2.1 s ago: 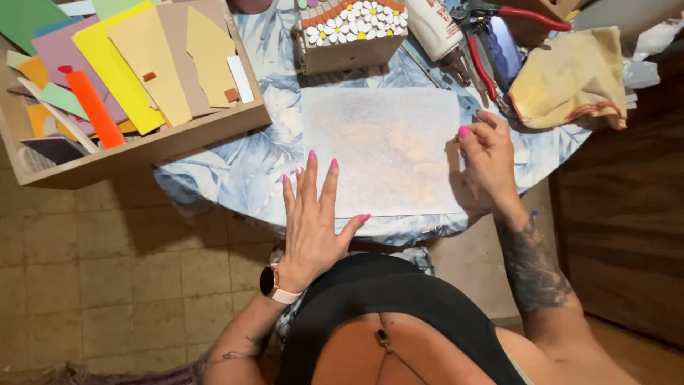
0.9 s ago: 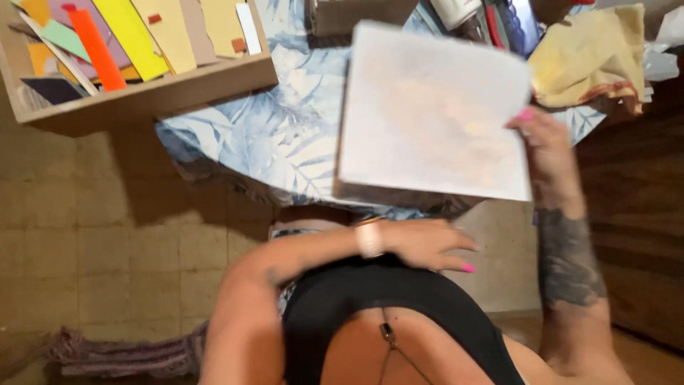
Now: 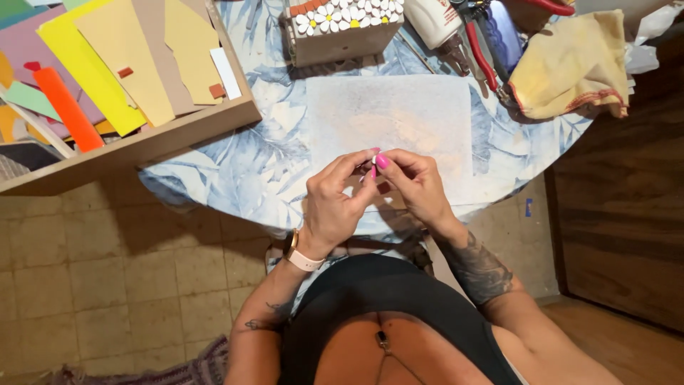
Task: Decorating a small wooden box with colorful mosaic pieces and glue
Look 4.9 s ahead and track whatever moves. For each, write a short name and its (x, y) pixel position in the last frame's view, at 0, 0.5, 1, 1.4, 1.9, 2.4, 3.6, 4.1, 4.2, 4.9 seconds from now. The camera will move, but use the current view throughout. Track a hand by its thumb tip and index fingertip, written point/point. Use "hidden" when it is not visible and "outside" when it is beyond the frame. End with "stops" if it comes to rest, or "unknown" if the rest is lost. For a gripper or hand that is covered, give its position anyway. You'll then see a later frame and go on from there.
left hand: (372, 172)/(376, 153) (371, 178)/(372, 162) (365, 232)/(362, 198) (370, 236)/(358, 196) (373, 236)/(360, 199) (367, 179)/(368, 162) (365, 210)/(355, 178) (367, 215)/(356, 179) (368, 215)/(357, 179) (371, 187)/(376, 161)
right hand: (371, 156)/(362, 163) (369, 163)/(361, 174) (330, 99)/(337, 105) (328, 124)/(342, 131) (432, 150)/(430, 146) (371, 166)/(379, 178) (355, 165)/(364, 166) (336, 144)/(350, 144) (404, 180)/(407, 176) (380, 170)/(382, 184)

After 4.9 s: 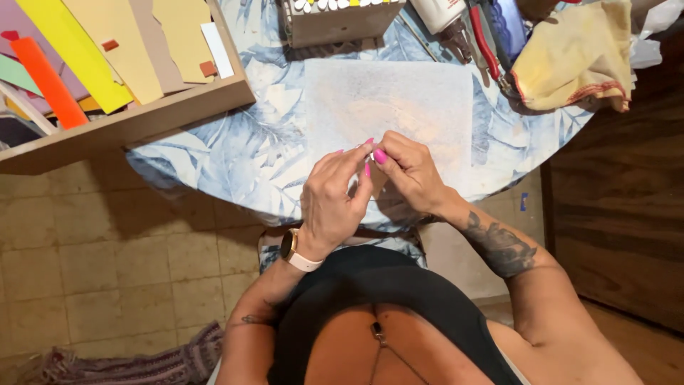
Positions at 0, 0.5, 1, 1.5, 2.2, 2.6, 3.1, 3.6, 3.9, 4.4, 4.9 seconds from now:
small white mosaic piece: (372, 156) (373, 157) (375, 157) (376, 157) (369, 157) (370, 160) (369, 161) hidden hidden hidden (362, 136)
left hand: (367, 172)/(373, 145) (350, 181)/(346, 156) (350, 186)/(345, 159) (364, 172)/(367, 145) (363, 168)/(367, 153) (365, 167)/(370, 153) (368, 170)/(369, 156) (357, 189)/(356, 164) (360, 195)/(357, 165) (362, 167)/(363, 130) (360, 146)/(365, 124)
right hand: (376, 154)/(379, 169) (378, 153)/(387, 153) (386, 171)/(387, 166) (381, 155)/(382, 168) (374, 151)/(373, 166) (374, 154)/(372, 168) (372, 156)/(370, 170) (360, 144)/(373, 146) (313, 104)/(325, 104) (391, 126)/(398, 130) (366, 131)/(368, 145)

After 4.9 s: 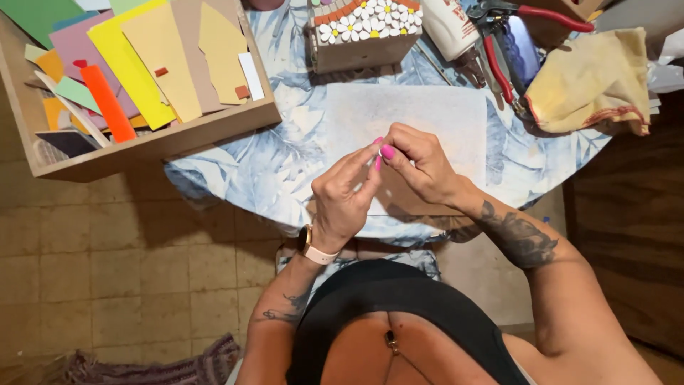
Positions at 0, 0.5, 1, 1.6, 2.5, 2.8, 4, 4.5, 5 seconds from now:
small white mosaic piece: (379, 153) (379, 154) (387, 158) (395, 162) hidden hidden (380, 170) (367, 175) (377, 175)
left hand: (377, 162)/(382, 142) (376, 162)/(378, 149) (369, 198)/(366, 172) (372, 180)/(369, 154) (373, 178)/(367, 157) (365, 194)/(360, 171) (376, 181)/(382, 162) (365, 182)/(366, 165) (368, 199)/(364, 172)
right hand: (383, 148)/(384, 162) (383, 149)/(386, 167) (348, 98)/(359, 104) (401, 164)/(402, 166) (373, 160)/(380, 169) (336, 107)/(353, 110) (384, 168)/(379, 179) (370, 169)/(368, 181) (351, 139)/(367, 144)

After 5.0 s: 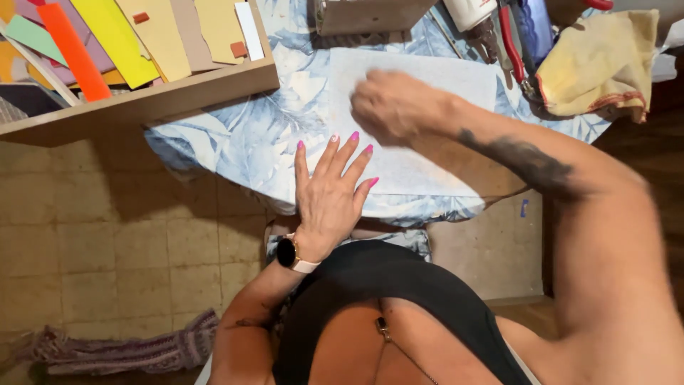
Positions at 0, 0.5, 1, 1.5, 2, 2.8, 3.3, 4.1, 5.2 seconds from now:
small white mosaic piece: (388, 153) (396, 153) (397, 147) (386, 152) (387, 151) (382, 150) (380, 149) (388, 129) (359, 28)
left hand: (373, 179)/(370, 149) (387, 163)/(393, 134) (389, 163)/(401, 136) (382, 165)/(390, 136) (381, 162)/(386, 140) (382, 161)/(379, 142) (375, 157)/(377, 140) (386, 134)/(391, 116) (349, 32)/(361, 36)
right hand: (356, 113)/(372, 119) (402, 152)/(396, 160) (403, 143)/(393, 156) (392, 150)/(383, 159) (394, 146)/(382, 152) (385, 146)/(378, 158) (387, 146)/(377, 161) (390, 122)/(387, 136) (359, 23)/(365, 10)

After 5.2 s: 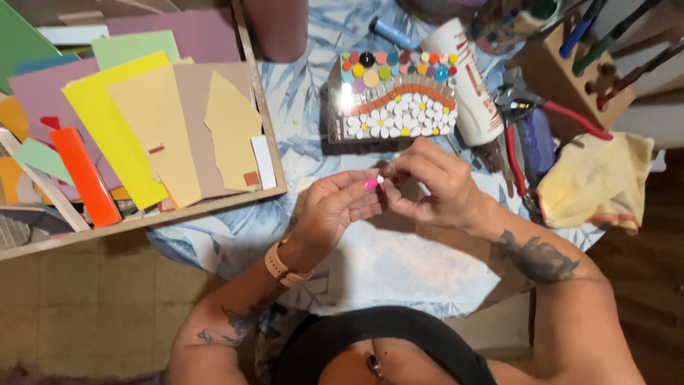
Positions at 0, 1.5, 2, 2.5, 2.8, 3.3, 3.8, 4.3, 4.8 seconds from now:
small white mosaic piece: (381, 180) (362, 138) hidden hidden hidden hidden hidden hidden hidden
left hand: (370, 181)/(380, 174) (356, 181)/(368, 169) (356, 181)/(369, 171) (361, 198)/(426, 202) (328, 245)/(419, 215) (391, 309)/(439, 271) (368, 179)/(351, 142) (426, 229)/(432, 233) (430, 242)/(434, 244)
right hand: (381, 184)/(388, 172) (364, 143)/(371, 129) (365, 142)/(369, 127) (382, 264)/(382, 217) (385, 339)/(363, 287) (453, 237)/(467, 193) (418, 159)/(428, 125) (387, 144)/(396, 124) (375, 144)/(386, 124)

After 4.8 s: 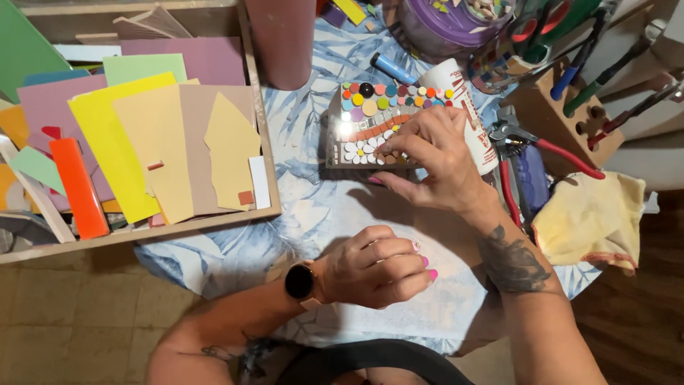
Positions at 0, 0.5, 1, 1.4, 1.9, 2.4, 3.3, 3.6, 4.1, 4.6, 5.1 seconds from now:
thin wooden skewer: hidden hidden (457, 162) (457, 162) (457, 162) (461, 169) (585, 173) (542, 142) (533, 153) (519, 154) (512, 156)
left hand: (423, 272)/(428, 274) (419, 265)/(423, 273) (424, 259)/(433, 259) (419, 255)/(429, 256) (421, 251)/(431, 247) (405, 204)/(320, 130) (383, 182)/(310, 119) (353, 174)/(302, 112) (358, 172)/(311, 113) stops
right hand: (372, 171)/(383, 151) (411, 143)/(422, 125) (476, 183)/(482, 179) (453, 190)/(458, 191) (463, 183)/(478, 182) (474, 192)/(488, 193) (518, 151)/(507, 156) (449, 149)/(436, 148) (428, 153)/(419, 151) (424, 153)/(416, 154) (421, 153)/(413, 154)

